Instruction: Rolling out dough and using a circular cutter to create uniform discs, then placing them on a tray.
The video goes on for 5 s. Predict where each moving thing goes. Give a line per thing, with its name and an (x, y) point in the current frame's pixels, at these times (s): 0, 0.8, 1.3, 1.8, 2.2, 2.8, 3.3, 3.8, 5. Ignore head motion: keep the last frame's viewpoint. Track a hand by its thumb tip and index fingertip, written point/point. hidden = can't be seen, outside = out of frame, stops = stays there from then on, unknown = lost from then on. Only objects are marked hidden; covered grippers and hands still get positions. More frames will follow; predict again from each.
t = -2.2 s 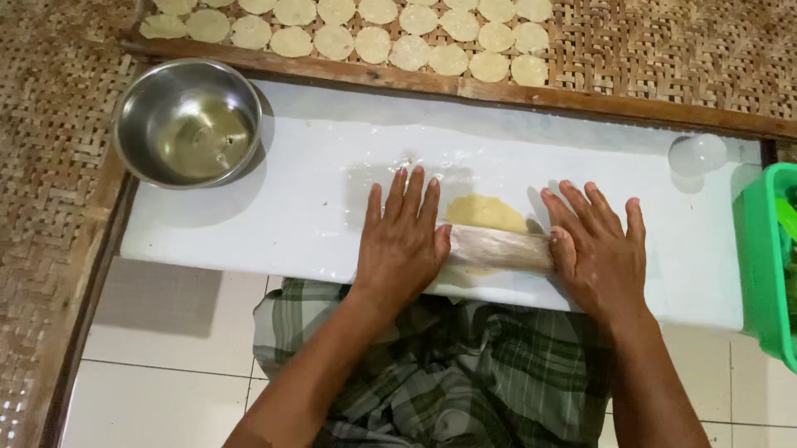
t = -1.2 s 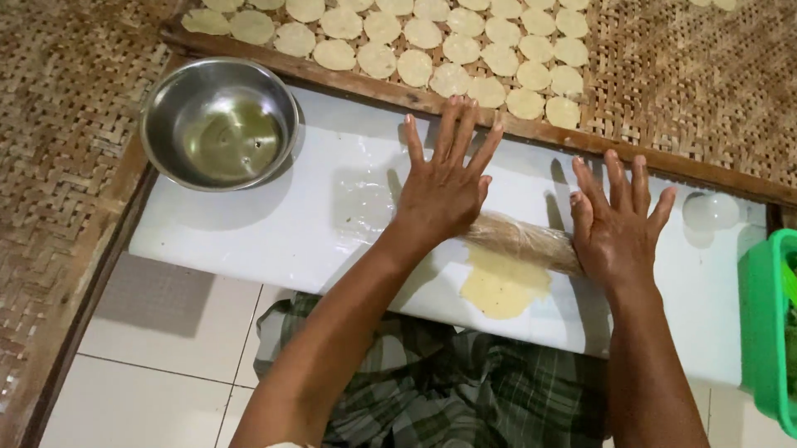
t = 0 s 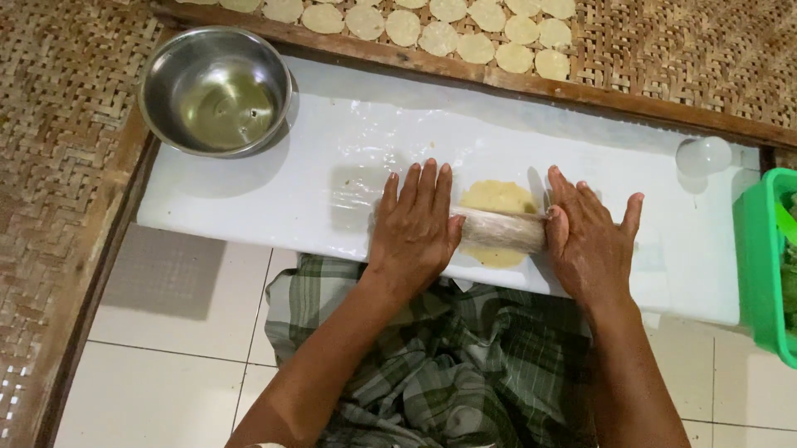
plastic-wrapped wooden rolling pin: (501, 230) (498, 254) (501, 179) (495, 203) (498, 233) (498, 270) (501, 211) (499, 216) (461, 189)
left hand: (458, 218)/(443, 168) (459, 265)/(449, 202) (481, 129)/(477, 72) (467, 182)/(450, 134) (462, 231)/(447, 179) (455, 307)/(453, 245) (478, 186)/(463, 144) (447, 235)/(448, 191) (411, 218)/(401, 175)
right hand: (558, 208)/(557, 171) (541, 262)/(564, 220) (548, 138)/(556, 95) (537, 178)/(529, 147) (541, 218)/(537, 186) (534, 299)/(552, 261) (544, 196)/(538, 169) (484, 295)/(498, 268) (487, 260)/(481, 243)

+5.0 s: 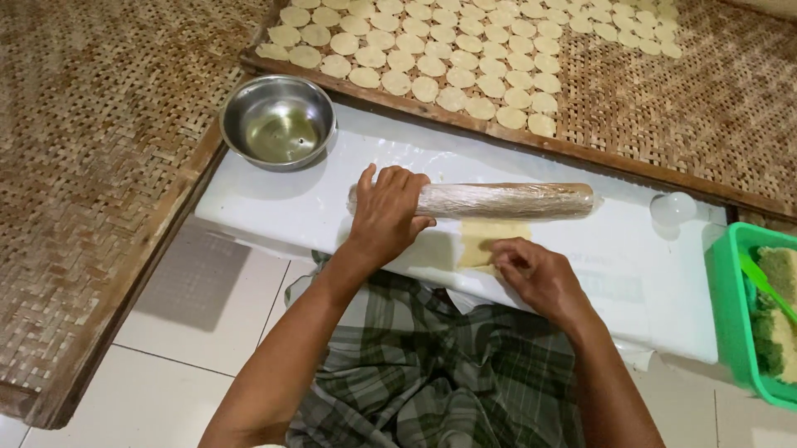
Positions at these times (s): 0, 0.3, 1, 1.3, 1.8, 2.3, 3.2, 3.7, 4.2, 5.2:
plastic-wrapped wooden rolling pin: (473, 200) (469, 201) (468, 207) (476, 218) (487, 232) (479, 250) (473, 257) (484, 265) (489, 249) (490, 240)
left hand: (431, 226)/(425, 186) (428, 228)/(422, 187) (426, 232)/(421, 191) (427, 236)/(423, 192) (472, 202)/(456, 173) (447, 237)/(436, 195) (437, 246)/(427, 206) (436, 280)/(446, 224) (470, 230)/(458, 185) (462, 216)/(447, 182)
right hand: (495, 265)/(490, 251) (502, 256)/(496, 241) (509, 253)/(506, 247) (562, 233)/(549, 218) (537, 203)/(532, 187) (530, 241)/(526, 210) (522, 250)/(525, 219) (525, 301)/(532, 253) (534, 238)/(530, 211) (532, 221)/(520, 198)

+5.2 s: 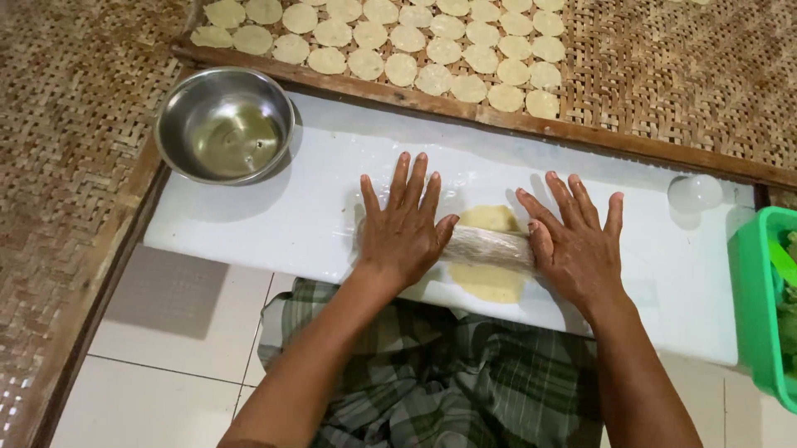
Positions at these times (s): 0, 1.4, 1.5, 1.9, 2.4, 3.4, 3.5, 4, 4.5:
plastic-wrapped wooden rolling pin: (486, 246) (489, 269) (485, 277) (473, 324) (467, 339) (472, 240) (478, 223) (476, 235) (473, 253)
left hand: (453, 219)/(435, 176) (436, 285)/(441, 228) (437, 294)/(441, 247) (422, 332)/(433, 289) (408, 332)/(427, 300) (449, 245)/(432, 190) (456, 196)/(439, 140) (442, 213)/(435, 169) (413, 252)/(431, 209)
right hand: (535, 224)/(522, 194) (536, 277)/(540, 236) (553, 264)/(546, 230) (510, 216)/(500, 200) (504, 240)/(506, 231) (528, 227)/(527, 193) (536, 191)/(537, 154) (533, 213)/(523, 181) (532, 283)/(567, 224)

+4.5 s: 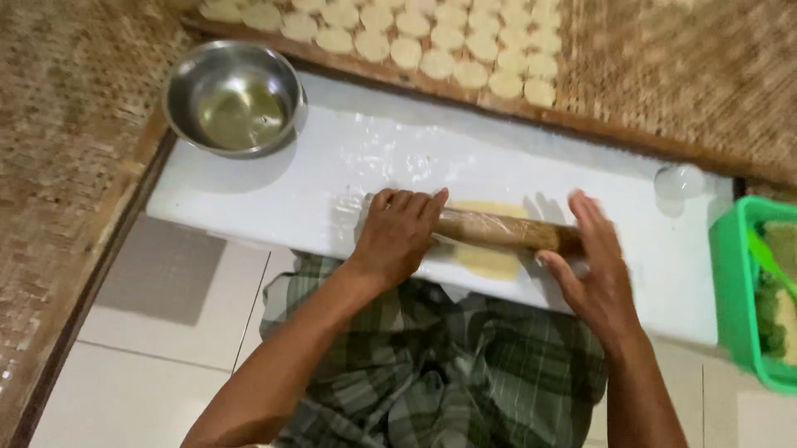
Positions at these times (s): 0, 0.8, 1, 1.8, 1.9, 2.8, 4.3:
plastic-wrapped wooden rolling pin: (483, 229) (446, 167) (440, 172) (441, 181) (440, 182) (474, 251) (482, 223)
flat piece of yellow dough: (488, 246) (484, 228) (484, 229) (486, 229) (486, 229) (476, 222) (476, 222)
left hand: (424, 229)/(444, 185) (386, 208)/(377, 140) (381, 211)/(370, 145) (381, 217)/(370, 150) (381, 218)/(371, 151) (428, 263)/(442, 203) (442, 191)/(432, 156)
right hand: (540, 256)/(574, 198) (506, 255)/(508, 235) (503, 258)/(503, 244) (509, 253)/(498, 249) (504, 251)/(497, 246) (528, 239)/(519, 221) (524, 185)/(516, 158)

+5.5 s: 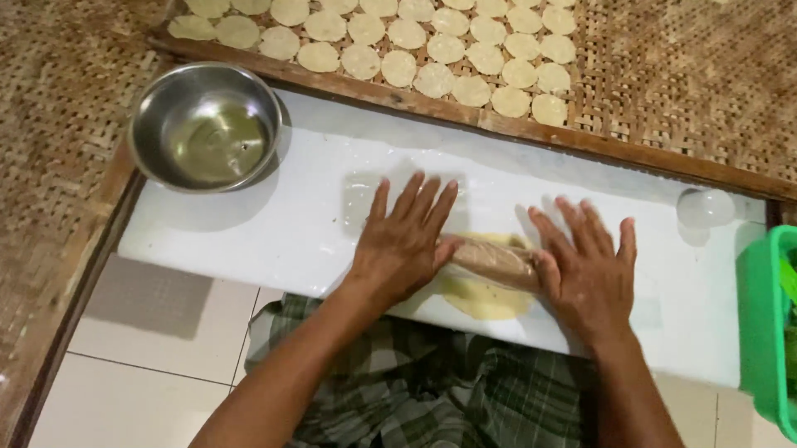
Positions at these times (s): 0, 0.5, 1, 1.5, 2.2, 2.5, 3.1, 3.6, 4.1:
plastic-wrapped wooden rolling pin: (493, 263) (495, 231) (486, 277) (481, 299) (479, 308) (487, 302) (489, 234) (478, 308) (483, 275)
left hand: (460, 248)/(450, 188) (450, 187)/(453, 130) (441, 272)/(427, 221) (432, 319)/(421, 262) (431, 322)/(433, 278) (432, 303)/(446, 258) (456, 166)/(461, 109) (443, 330)/(425, 267) (452, 262)/(434, 210)
right hand: (536, 251)/(537, 210) (533, 195)/(535, 149) (549, 277)/(550, 233) (518, 323)/(542, 271) (537, 344)/(554, 295) (529, 332)/(544, 281) (534, 193)/(545, 147) (522, 326)/(554, 273) (519, 275)/(537, 223)

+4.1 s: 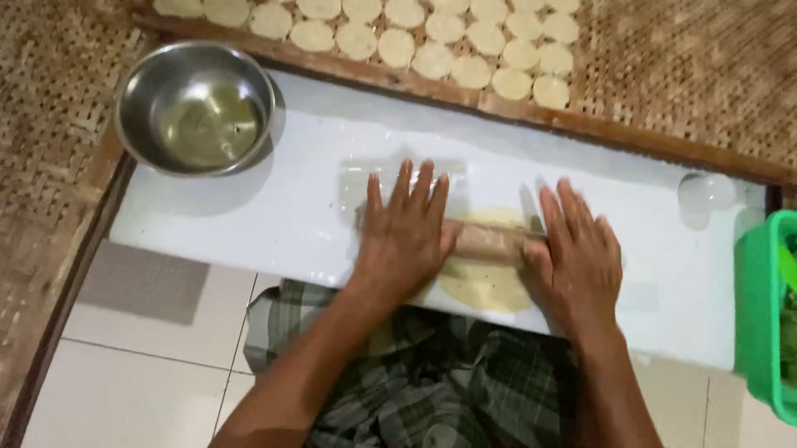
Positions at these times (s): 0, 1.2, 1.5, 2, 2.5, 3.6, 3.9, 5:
plastic-wrapped wooden rolling pin: (491, 244) (630, 291) (702, 297) stops
small translucent plastic cutter cup: (706, 193) (706, 193) (706, 193) (739, 210) (480, 241) (466, 231) (467, 236) (503, 228)
left hand: (458, 231)/(440, 178) (428, 270)/(420, 267) (450, 182)/(431, 196) (454, 170)/(438, 158) (437, 156)/(431, 136) (451, 179)/(449, 157) (449, 183)/(449, 163) (445, 184)/(446, 162)
right hand: (528, 243)/(546, 191) (638, 365)/(682, 326) (761, 262)/(783, 235) (718, 220)/(744, 189) (487, 268)/(470, 215) (471, 256)/(458, 212) (472, 251)/(460, 209) (509, 251)/(501, 205)

